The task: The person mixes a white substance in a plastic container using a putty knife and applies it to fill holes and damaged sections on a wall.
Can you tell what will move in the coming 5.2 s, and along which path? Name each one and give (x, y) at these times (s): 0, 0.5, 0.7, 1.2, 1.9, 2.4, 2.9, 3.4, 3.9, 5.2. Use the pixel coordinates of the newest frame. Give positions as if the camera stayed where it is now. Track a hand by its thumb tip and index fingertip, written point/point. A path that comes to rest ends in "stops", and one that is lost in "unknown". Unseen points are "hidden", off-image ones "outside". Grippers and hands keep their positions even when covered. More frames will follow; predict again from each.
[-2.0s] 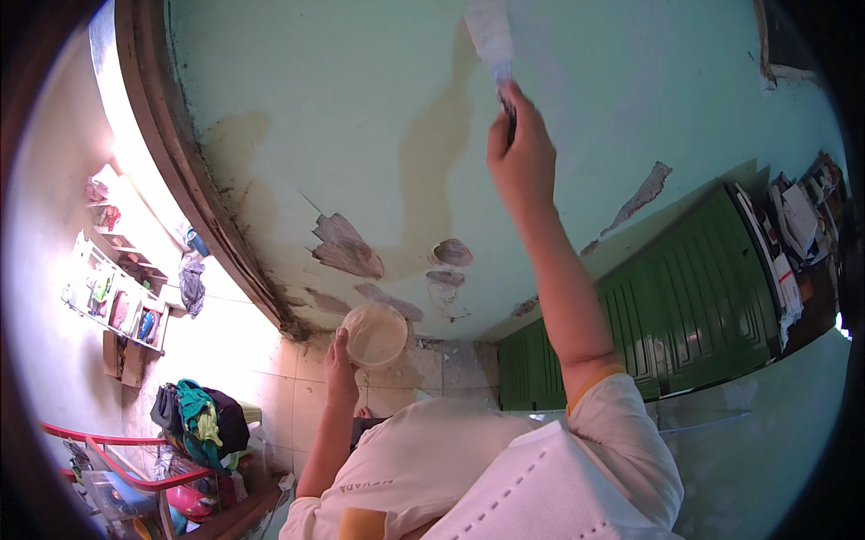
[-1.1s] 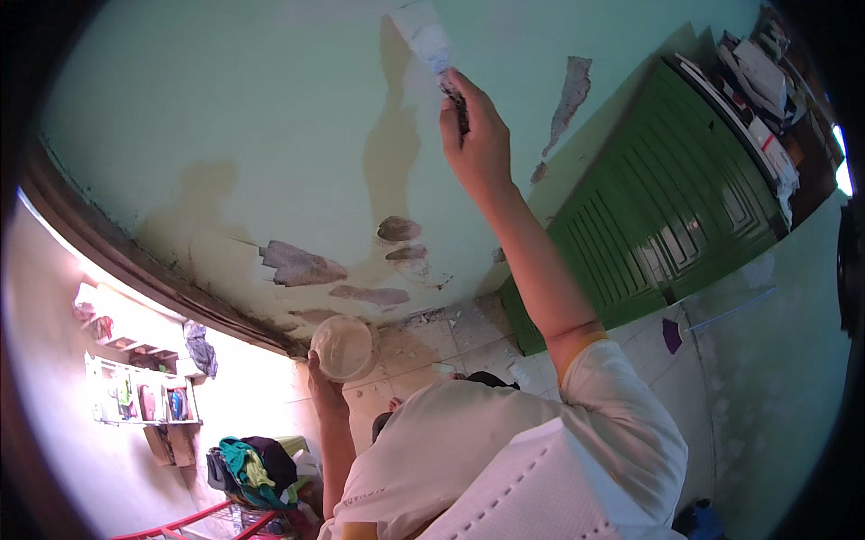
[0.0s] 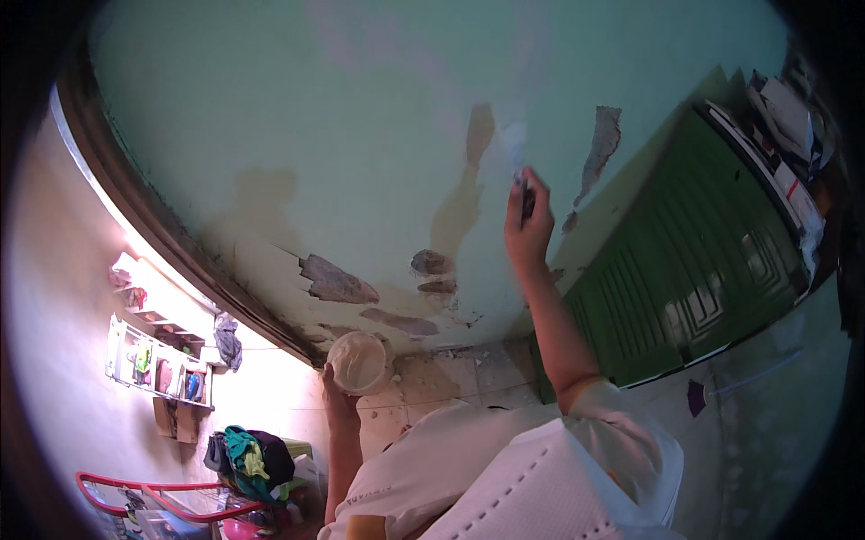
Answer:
putty knife: (516, 158) (517, 161) (530, 151) (485, 215) (478, 198) (493, 212) (493, 210) (483, 200) (395, 89) (395, 85)
round plastic container of white filler: (359, 362) (374, 353) (371, 356) (364, 364) (326, 377) (332, 378) (340, 367) stops
left hand: (327, 365)/(342, 357) (343, 357)/(355, 347) (344, 360)/(352, 348) (336, 364)/(346, 352) (295, 386)/(307, 373) (300, 386)/(314, 375) (312, 372)/(322, 360) (315, 372)/(328, 359) (310, 373)/(324, 362) (312, 374)/(326, 367)
right hand: (516, 191)/(526, 172) (511, 193)/(523, 176) (525, 184)/(535, 167) (488, 244)/(497, 226) (485, 233)/(491, 213) (495, 245)/(503, 227) (493, 240)/(504, 222) (482, 229)/(492, 209) (429, 122)/(421, 98) (418, 133)/(415, 94)

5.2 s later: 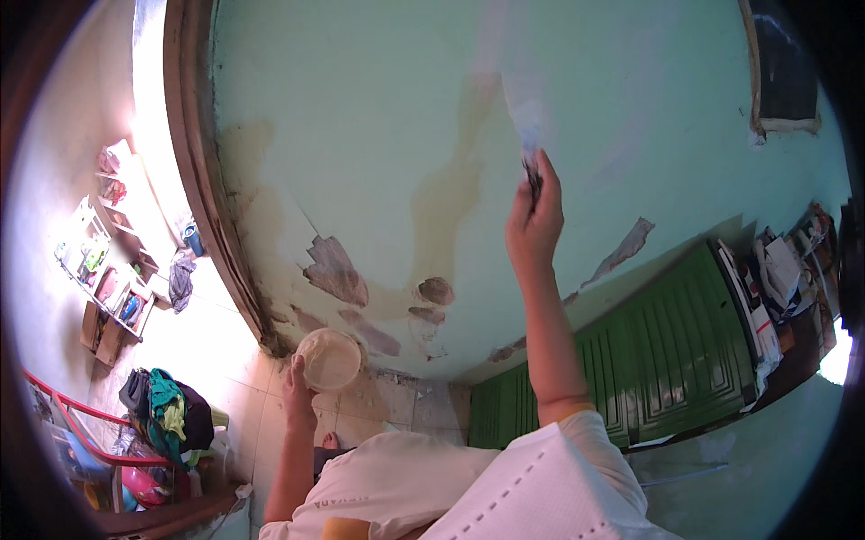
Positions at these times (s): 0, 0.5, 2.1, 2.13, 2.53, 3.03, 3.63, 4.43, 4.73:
putty knife: (530, 135) (499, 69) (503, 33) (497, 37) (513, 15) (492, 73) (345, 289) (280, 300) (283, 299)
round plastic container of white filler: (328, 359) (308, 364) (281, 346) (280, 345) (277, 342) (276, 326) (277, 304) (261, 302) (264, 305)
left hand: (296, 357)/(306, 354) (277, 364)/(286, 360) (249, 341)/(262, 339) (248, 341)/(261, 339) (248, 337)/(262, 336) (246, 325)/(260, 321) (247, 296)/(259, 305) (239, 287)/(242, 289) (244, 292)/(244, 292)
right hand: (526, 184)/(542, 152) (492, 119)/(508, 90) (492, 77)/(510, 54) (491, 78)/(510, 54) (507, 56)/(523, 34) (477, 126)/(495, 102) (379, 300)/(373, 299) (297, 295)/(294, 301) (299, 296)/(297, 301)

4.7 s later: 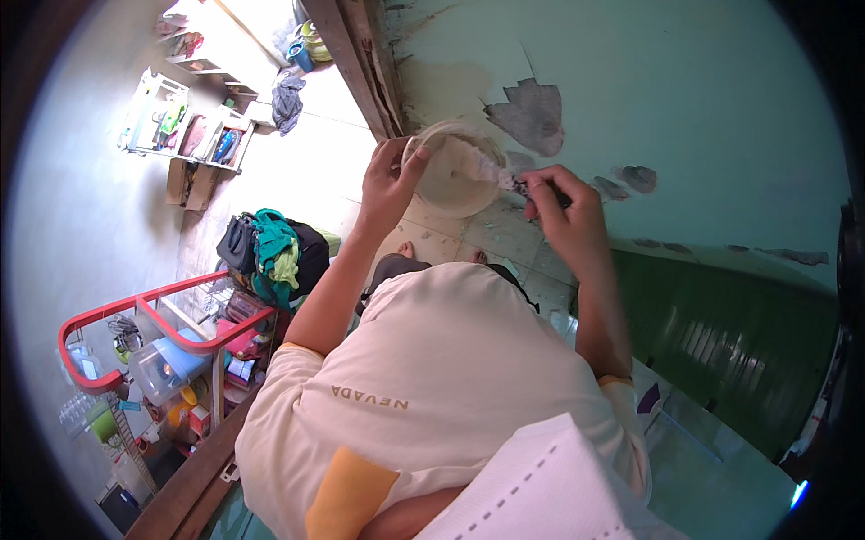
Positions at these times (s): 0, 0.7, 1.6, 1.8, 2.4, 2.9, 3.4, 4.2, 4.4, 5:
putty knife: (503, 178) (512, 173) (689, 97) hidden hidden hidden hidden hidden hidden hidden
round plastic container of white filler: (454, 169) (462, 163) (462, 149) (456, 155) (410, 168) (423, 170) (435, 167) (444, 165) (437, 164) (427, 161)
left hand: (427, 152)/(418, 145) (436, 141)/(425, 139) (429, 125)/(439, 131) (415, 136)/(430, 141) (370, 159)/(389, 159) (382, 158)/(397, 163) (396, 154)/(411, 157) (405, 147)/(420, 154) (397, 148)/(414, 153) (386, 147)/(403, 151)
right hand: (532, 183)/(522, 184) (559, 182)/(543, 183) (729, 162)/(709, 147) unknown

